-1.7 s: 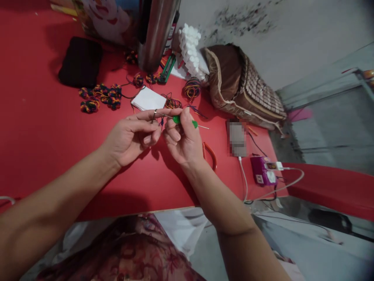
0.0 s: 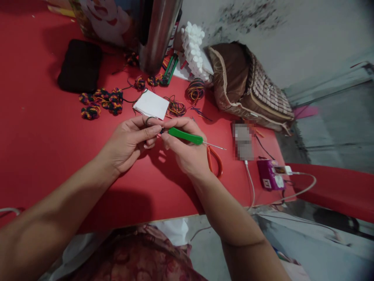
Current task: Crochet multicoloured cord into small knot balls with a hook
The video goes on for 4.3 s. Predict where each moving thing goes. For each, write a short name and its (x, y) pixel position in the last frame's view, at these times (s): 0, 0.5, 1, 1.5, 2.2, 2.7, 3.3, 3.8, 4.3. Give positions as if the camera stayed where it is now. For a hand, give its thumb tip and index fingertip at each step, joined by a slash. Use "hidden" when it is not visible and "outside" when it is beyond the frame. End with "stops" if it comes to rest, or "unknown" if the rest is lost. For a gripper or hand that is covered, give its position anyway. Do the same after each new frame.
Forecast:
green-handled crochet hook: (186, 137) (184, 131) (187, 131) (189, 137) (194, 134) stops
left hand: (171, 129)/(163, 126) (166, 130)/(160, 125) (167, 132)/(161, 128) (169, 134)/(160, 129) (167, 115)/(167, 123) (173, 133)/(166, 117) (173, 134)/(167, 115) (172, 133)/(168, 117) (164, 114)/(166, 116)
right hand: (158, 132)/(165, 126) (159, 132)/(167, 125) (159, 134)/(168, 126) (166, 128)/(168, 126) (176, 129)/(176, 128) (172, 132)/(171, 127) (176, 130)/(175, 131) (170, 132)/(170, 130) (173, 131)/(173, 129)

